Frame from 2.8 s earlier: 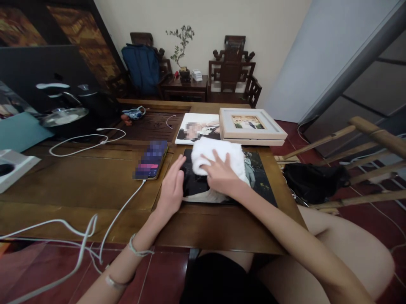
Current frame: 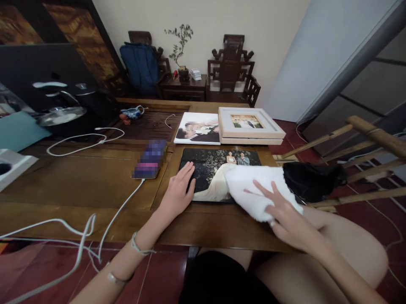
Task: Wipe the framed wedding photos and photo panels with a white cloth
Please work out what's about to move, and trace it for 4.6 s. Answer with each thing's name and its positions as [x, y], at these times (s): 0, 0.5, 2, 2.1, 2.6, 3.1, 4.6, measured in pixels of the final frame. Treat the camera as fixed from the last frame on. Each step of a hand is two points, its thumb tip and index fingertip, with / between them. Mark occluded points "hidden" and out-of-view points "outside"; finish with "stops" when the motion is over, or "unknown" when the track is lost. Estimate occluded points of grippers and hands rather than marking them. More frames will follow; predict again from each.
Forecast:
white cloth: [261, 190] [248, 159] [235, 193] [237, 207] [228, 152] [230, 198] [203, 153]
right hand: [276, 221]/[263, 222] [259, 176]/[246, 176] [241, 223]/[219, 218] [244, 240]/[219, 233] [225, 167]/[212, 161] [235, 227]/[214, 223] [203, 164]/[189, 161]

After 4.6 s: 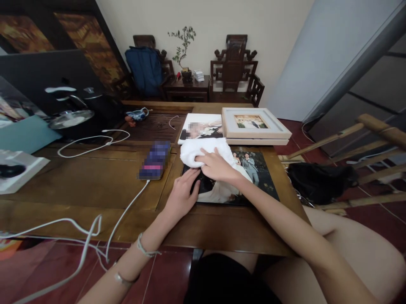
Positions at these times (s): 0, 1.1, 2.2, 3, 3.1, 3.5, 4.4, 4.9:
white cloth: [207, 155] [254, 158] [252, 153] [253, 163] [252, 154] [255, 198] [244, 202] [239, 159]
right hand: [206, 165]/[193, 162] [264, 175]/[252, 176] [261, 169]/[251, 171] [264, 181]/[252, 182] [259, 170]/[247, 169] [262, 230]/[245, 227] [246, 234]/[231, 231] [234, 177]/[222, 172]

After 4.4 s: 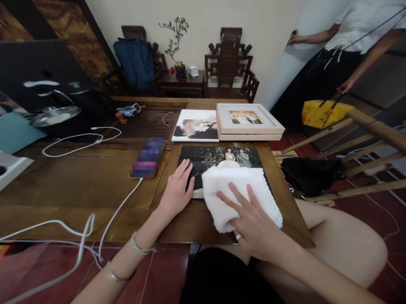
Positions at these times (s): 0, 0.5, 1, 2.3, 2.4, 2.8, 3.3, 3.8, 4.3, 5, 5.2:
white cloth: [239, 197] [234, 154] [232, 173] [208, 163] [205, 174] [236, 164] [207, 151] [257, 169] [250, 157] [257, 189] [249, 159]
left hand: [194, 178]/[195, 164] [194, 178]/[195, 164] [194, 179]/[195, 164] [172, 166]/[179, 154] unknown
right hand: [241, 227]/[227, 225] [229, 172]/[217, 167] [231, 195]/[216, 191] [204, 185]/[192, 181] [202, 202]/[192, 201] [236, 183]/[223, 180] [204, 162]/[193, 159] [260, 190]/[249, 191] [255, 173]/[245, 174] [268, 217]/[258, 220] [255, 176]/[246, 178]

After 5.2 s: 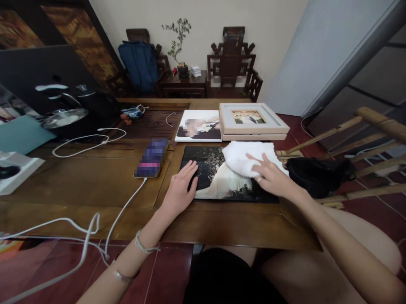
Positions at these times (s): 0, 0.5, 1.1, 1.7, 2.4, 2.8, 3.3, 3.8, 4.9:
white cloth: [252, 160] [255, 190] [235, 151] [230, 165] [242, 184] [231, 157] [244, 182] [208, 151] [252, 153]
left hand: [196, 179]/[201, 166] [196, 178]/[200, 166] [195, 179]/[200, 166] [195, 178]/[197, 163] [192, 177]/[197, 163] [191, 174]/[193, 159] [196, 177]/[197, 163] stops
right hand: [258, 177]/[249, 178] [262, 222]/[248, 222] [230, 166]/[220, 163] [229, 183]/[217, 179] [250, 211]/[236, 211] [224, 175]/[213, 170] [248, 207]/[234, 205] [202, 160]/[192, 157] [255, 168]/[247, 171]

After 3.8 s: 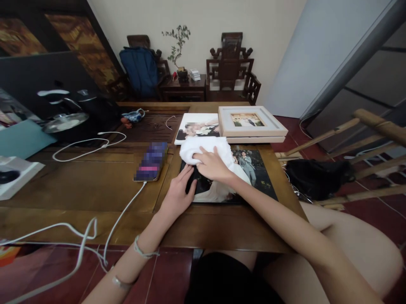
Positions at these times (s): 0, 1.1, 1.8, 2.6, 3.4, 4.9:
white cloth: [207, 154] [251, 156] [244, 188] [233, 191] [240, 201] [207, 154]
right hand: [201, 163]/[192, 160] [254, 171]/[247, 173] [253, 216]/[240, 216] [238, 221]/[222, 220] [250, 233]/[236, 236] [200, 164]/[191, 162]

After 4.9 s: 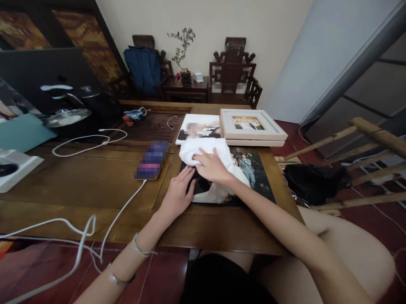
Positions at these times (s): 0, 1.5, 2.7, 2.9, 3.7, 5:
white cloth: [208, 155] [257, 191] [250, 183] [243, 157] [238, 161] [244, 189]
right hand: [200, 164]/[191, 162] [262, 218]/[254, 223] [256, 207]/[246, 210] [243, 172]/[233, 173] [234, 177]/[224, 176] [254, 216]/[245, 219]

